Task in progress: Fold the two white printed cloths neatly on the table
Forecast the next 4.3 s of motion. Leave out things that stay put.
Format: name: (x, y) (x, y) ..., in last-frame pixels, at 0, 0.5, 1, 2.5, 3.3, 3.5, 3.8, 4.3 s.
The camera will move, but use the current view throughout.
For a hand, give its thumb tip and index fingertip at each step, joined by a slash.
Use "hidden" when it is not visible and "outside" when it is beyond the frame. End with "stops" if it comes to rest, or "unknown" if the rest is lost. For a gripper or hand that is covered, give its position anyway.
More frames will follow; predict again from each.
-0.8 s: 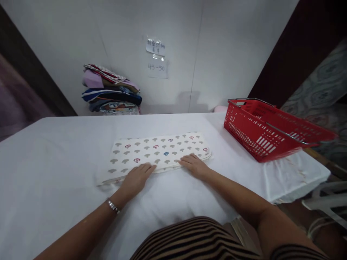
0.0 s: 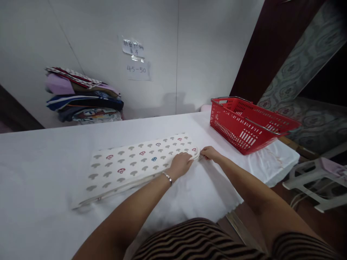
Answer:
left hand: (192, 161)/(192, 160) (195, 153)/(195, 156) (195, 153)/(197, 153) (196, 155)/(200, 156) (197, 154)/(200, 155) (196, 154)/(196, 149) (196, 154)/(198, 153) (197, 152)/(198, 153)

